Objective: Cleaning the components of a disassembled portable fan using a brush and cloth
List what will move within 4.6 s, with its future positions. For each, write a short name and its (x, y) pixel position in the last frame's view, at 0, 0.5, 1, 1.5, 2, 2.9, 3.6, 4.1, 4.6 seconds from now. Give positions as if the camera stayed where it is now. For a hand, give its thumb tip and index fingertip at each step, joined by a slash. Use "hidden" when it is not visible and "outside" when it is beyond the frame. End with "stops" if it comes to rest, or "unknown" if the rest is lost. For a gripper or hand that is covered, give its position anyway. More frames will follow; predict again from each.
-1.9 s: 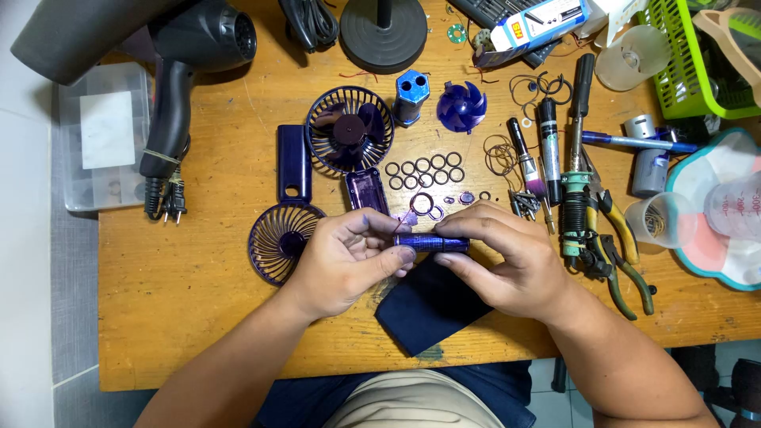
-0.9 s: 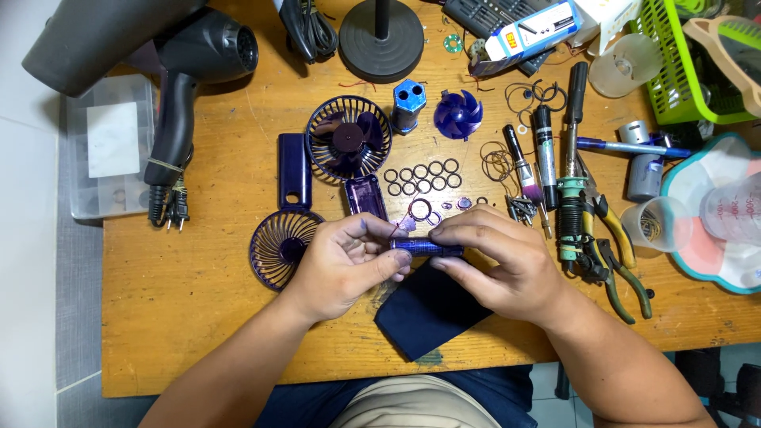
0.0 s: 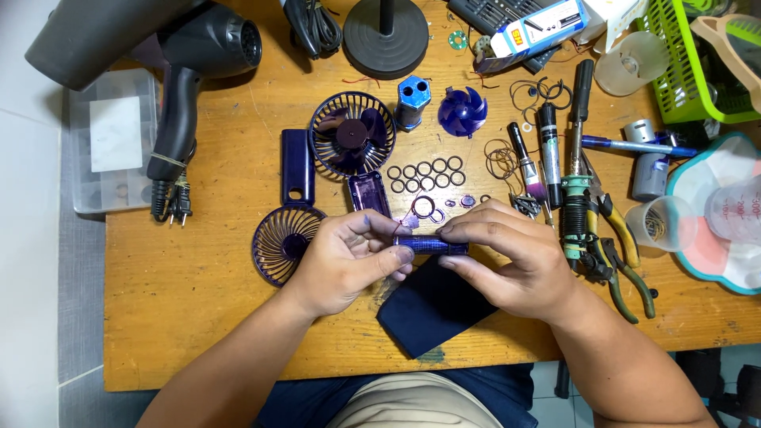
right hand: (441, 256)/(441, 239) (442, 254)/(441, 237) (443, 253)/(442, 236) (446, 249)/(448, 231) (443, 250)/(442, 231) (445, 249)/(445, 230) (450, 243)/(449, 227) stops

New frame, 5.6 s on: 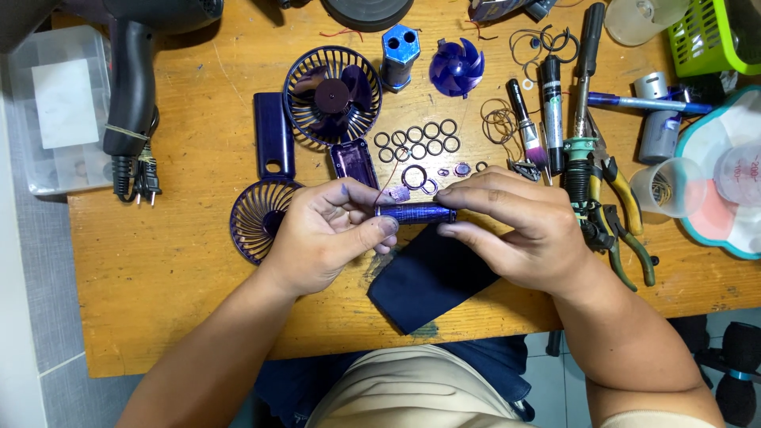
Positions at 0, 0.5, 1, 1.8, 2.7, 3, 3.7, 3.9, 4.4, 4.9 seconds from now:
blue cylindrical battery with wires: (415, 214) (415, 212) (415, 212) (416, 212) (414, 210) (415, 209) (412, 205) (408, 196) (360, 145) (355, 143)
purple fan body with blades: (337, 117) (337, 117) (337, 117) (337, 117) (337, 117) (337, 117) (337, 117) (337, 117) (336, 118) (319, 112)
small black rubber ring: (449, 214) (450, 212) (452, 212) (455, 212) (451, 210) (454, 209) (451, 203) (451, 194) (448, 179) hidden
left hand: (388, 227)/(390, 206) (387, 226)/(389, 205) (388, 226)/(390, 206) (389, 227)/(390, 205) (387, 224)/(389, 203) (386, 223)/(389, 203) (384, 218)/(385, 197) (379, 213)/(380, 192) (339, 172)/(331, 154) (337, 170)/(326, 156)
right hand: (442, 223)/(440, 203) (446, 220)/(443, 201) (447, 222)/(444, 200) (449, 219)/(445, 200) (450, 218)/(448, 199) (451, 216)/(449, 198) (450, 210)/(448, 195) (451, 204)/(451, 188) (443, 182)/(443, 169) (406, 174)/(409, 151)

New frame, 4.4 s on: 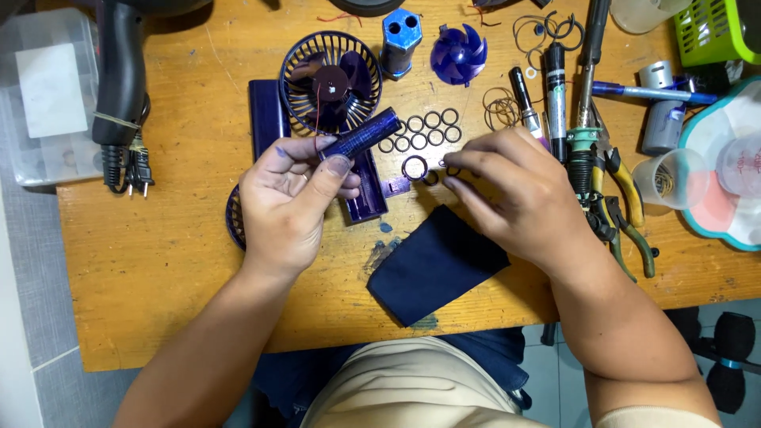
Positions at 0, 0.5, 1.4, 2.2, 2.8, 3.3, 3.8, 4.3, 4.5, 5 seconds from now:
blue cylindrical battery with wires: (361, 136) (356, 133) (357, 131) (356, 132) (344, 135) (336, 121) (345, 122) (352, 125) stops
purple fan body with blades: (337, 107) (317, 101) stops
small black rubber ring: (452, 170) hidden hidden hidden (373, 147) stops
small black rubber ring: (484, 157) (484, 157) (484, 157) (484, 157) (484, 157) (476, 139) hidden hidden hidden (367, 136)
left hand: (340, 163)/(332, 145) (338, 161)/(326, 146) (341, 163)/(327, 147) (340, 165)/(324, 151) (326, 161)/(311, 151) (321, 150)/(306, 138) (328, 153)/(314, 139) (336, 156)/(321, 140) stops
right hand: (446, 173)/(447, 160) (408, 165)/(411, 142) (370, 152)/(385, 144) (468, 123)/(437, 114) (501, 156)/(498, 139) (476, 143)/(479, 127) (378, 117)/(394, 118) (375, 123)/(387, 108) (371, 127)/(386, 117) (492, 126)/(482, 105)

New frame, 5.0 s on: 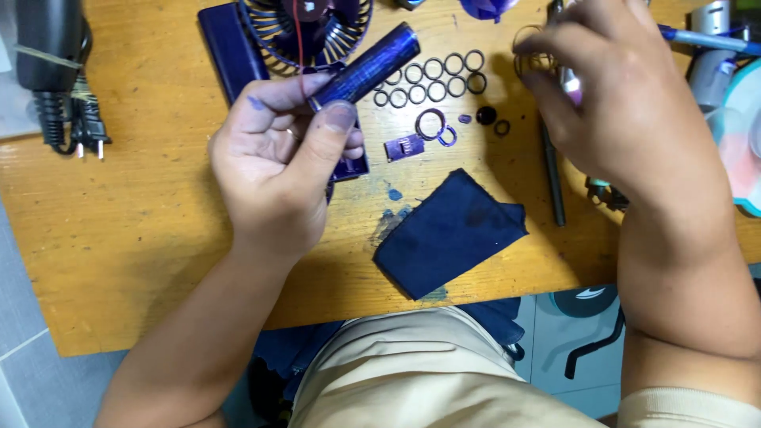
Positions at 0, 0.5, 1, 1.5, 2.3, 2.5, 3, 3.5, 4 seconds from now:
blue cylindrical battery with wires: (364, 70) (367, 70) (360, 68) (354, 71) (353, 72) (356, 74) (428, 127) (433, 152) (420, 197)
small black rubber ring: (502, 127) (502, 130) (416, 83) hidden hidden hidden (365, 91) stops
left hand: (341, 110)/(320, 92) (336, 105)/(315, 89) (339, 107)/(315, 88) (348, 112)/(324, 89) (347, 112)/(325, 87) (350, 113)/(326, 87) (401, 158)/(385, 118) (406, 159)/(405, 115) (419, 178)/(440, 159)
right hand: (529, 72)/(520, 45) (503, 137)/(513, 116) (419, 88)/(418, 74) (368, 86)/(388, 73) (397, 105)/(372, 93) (417, 106)/(377, 79) (472, 155)/(483, 75) (450, 166)/(456, 127) (464, 152)/(447, 132)

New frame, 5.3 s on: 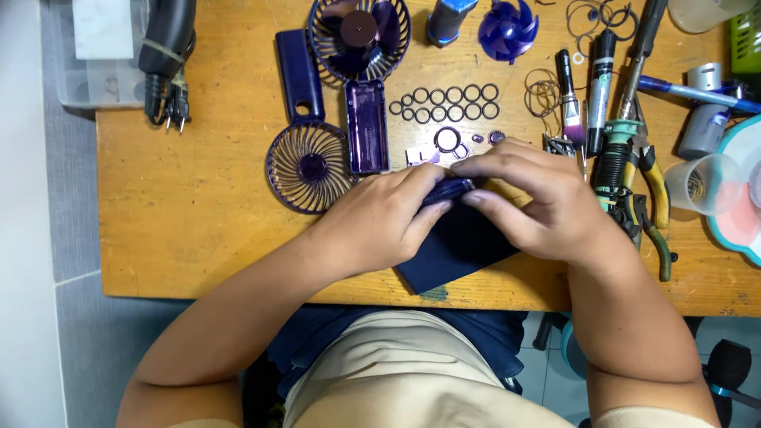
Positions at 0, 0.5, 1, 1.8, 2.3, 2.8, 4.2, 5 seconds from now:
blue cylindrical battery with wires: (442, 193) (491, 184) stops
purple fan front grille with handle cover: (308, 139) (308, 139) (308, 139) (291, 147) (238, 186) (317, 192) (430, 153) (422, 157)
black-handled brush with purple bristles: (570, 99) (570, 99) (570, 99) (570, 99) (570, 99) (570, 99) (544, 145) (528, 149)
left hand: (447, 210)/(439, 191) (394, 203)/(379, 153) (403, 167)/(367, 108) (328, 178)/(276, 120) (273, 244)/(233, 160) (238, 261)/(285, 142) (361, 154)/(426, 137) (375, 162)/(450, 142)
right hand: (468, 196)/(457, 170) (521, 185)/(510, 168) (509, 187)/(503, 163) (487, 159)/(491, 133) (384, 201)/(381, 151) (363, 229)/(359, 173) (534, 142)/(549, 125) (511, 153)/(519, 148)

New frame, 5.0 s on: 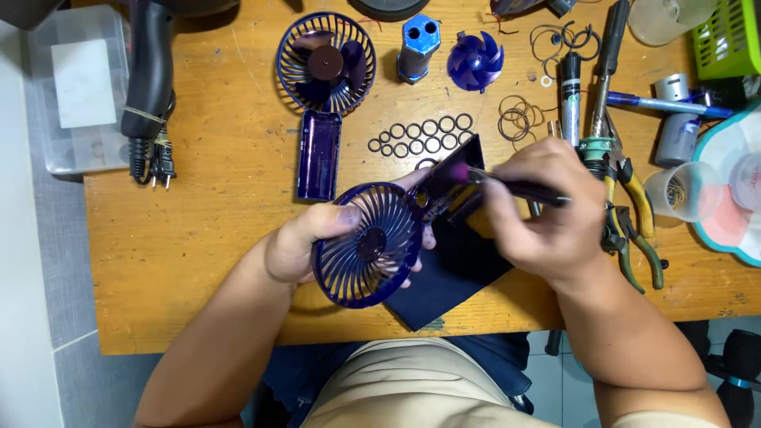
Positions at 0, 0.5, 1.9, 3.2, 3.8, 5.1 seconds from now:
purple fan front grille with handle cover: (390, 226) (390, 226) (397, 228) (380, 229) (362, 254) (366, 261)
black-handled brush with purple bristles: (502, 184) (474, 200) (479, 217) (506, 174) (493, 207) (486, 213)
left hand: (354, 214)/(429, 179) (347, 209)/(425, 178) (369, 256)/(423, 161) (307, 154)/(436, 175) (426, 236)/(433, 164) (437, 236)/(432, 170)
right hand: (487, 188)/(495, 183) (466, 199)/(479, 196) (466, 212)/(465, 202) (508, 176)/(495, 163) (473, 211)/(472, 193) (464, 220)/(462, 209)

